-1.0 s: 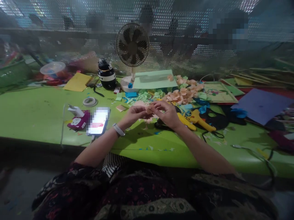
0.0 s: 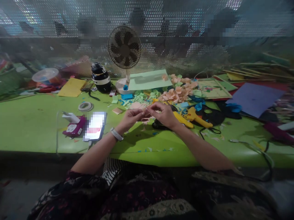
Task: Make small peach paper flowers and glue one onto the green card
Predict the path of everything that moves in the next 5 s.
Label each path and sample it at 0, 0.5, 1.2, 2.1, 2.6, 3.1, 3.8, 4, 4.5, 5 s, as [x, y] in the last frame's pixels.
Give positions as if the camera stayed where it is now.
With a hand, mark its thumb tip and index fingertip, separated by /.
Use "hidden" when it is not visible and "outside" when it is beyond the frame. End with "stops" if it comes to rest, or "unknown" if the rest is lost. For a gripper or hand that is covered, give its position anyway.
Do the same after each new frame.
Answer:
small peach paper piece: [146, 111] [146, 111] [144, 114] [142, 110] [141, 111] [142, 109] [140, 106] [138, 104] stops
dark-handled scissors: hidden hidden hidden [172, 108] [171, 108] [176, 104] [166, 104] [160, 110] [152, 113] [152, 112]
left hand: [147, 113]/[148, 113] [147, 113]/[148, 114] [148, 116]/[146, 119] [145, 108]/[141, 111] [145, 110]/[141, 111] [144, 108]/[142, 111] [141, 104]/[141, 108] [139, 103]/[139, 107] stops
right hand: [146, 110]/[148, 111] [148, 107]/[150, 110] [145, 112]/[148, 118] [171, 103]/[176, 106] [172, 109]/[176, 111] [177, 106]/[178, 106] [164, 107]/[166, 105] [153, 114]/[159, 111] [146, 120]/[154, 116] [146, 118]/[154, 116]

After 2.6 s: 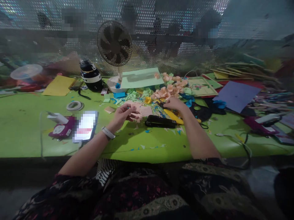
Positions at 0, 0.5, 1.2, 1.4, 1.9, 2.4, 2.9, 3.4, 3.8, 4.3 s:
small peach paper piece: [133, 109] [134, 107] [132, 104] stops
dark-handled scissors: [163, 106] [168, 102] [158, 102] [152, 108] [145, 111] stops
left hand: [138, 108]/[133, 110] [137, 106]/[135, 109] [133, 102]/[133, 107] [131, 101]/[131, 105] [131, 101]/[131, 106] [132, 101]/[131, 106] [132, 101]/[131, 106] [129, 100]/[129, 105] [132, 102]/[132, 107] [130, 100]/[129, 105]
right hand: [164, 107]/[168, 108] [169, 104]/[170, 104] [156, 105]/[158, 103] [145, 112]/[151, 108] [138, 118]/[146, 114] [138, 116]/[147, 113] stops

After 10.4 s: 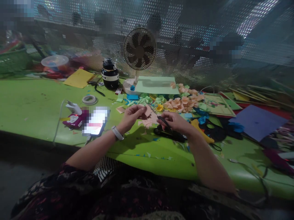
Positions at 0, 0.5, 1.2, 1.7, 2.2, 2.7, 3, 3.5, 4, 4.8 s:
dark-handled scissors: [161, 118] [161, 119] [174, 109] [174, 115] hidden hidden hidden hidden hidden [175, 115]
left hand: [146, 108]/[145, 111] [147, 108]/[145, 111] [143, 105]/[144, 109] [145, 112]/[146, 108] [147, 111]/[147, 104] [149, 112]/[144, 113] [151, 116]/[152, 112] [151, 114]/[152, 114] [152, 114]/[150, 116] [150, 114]/[145, 114]
right hand: [154, 122]/[162, 123] [154, 122]/[163, 124] [172, 112]/[175, 114] [172, 117]/[177, 119] [163, 110]/[164, 113] [153, 115]/[156, 118] [153, 114]/[154, 119] [157, 109]/[158, 115] [158, 110]/[161, 113] [176, 118]/[179, 120]

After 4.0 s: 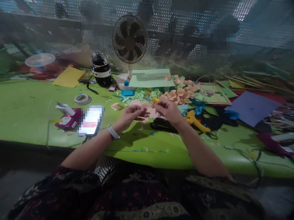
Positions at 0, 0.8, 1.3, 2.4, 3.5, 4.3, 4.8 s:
small peach paper piece: [144, 109] [143, 107] [141, 104] [138, 103] stops
dark-handled scissors: hidden [172, 107] [174, 105] [154, 112] stops
left hand: [146, 109]/[145, 111] [144, 108]/[140, 109] [143, 106]/[139, 106] [141, 103]/[139, 105] [141, 104]/[137, 100] [141, 103]/[136, 101] [140, 102]/[135, 103]
right hand: [153, 104]/[156, 107] [173, 110]/[175, 112] [175, 108]/[176, 108] [149, 117]/[154, 117] stops

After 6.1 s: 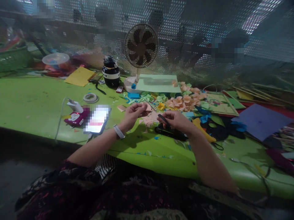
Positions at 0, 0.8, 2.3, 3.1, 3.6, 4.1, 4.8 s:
small peach paper piece: [147, 108] [148, 109] [146, 110] [151, 113] [149, 106] [148, 108] hidden
dark-handled scissors: [161, 117] [162, 117] [175, 110] hidden hidden hidden hidden
left hand: [148, 105]/[145, 106] [148, 106]/[146, 107] [146, 110]/[146, 102] [150, 112]/[149, 101] [145, 104]/[144, 100] [137, 112]/[135, 110] unknown
right hand: [155, 120]/[162, 123] [156, 121]/[164, 124] [174, 112]/[176, 114] [153, 114]/[154, 116] [152, 107]/[155, 110] [150, 103]/[151, 104] [145, 106]/[146, 107]

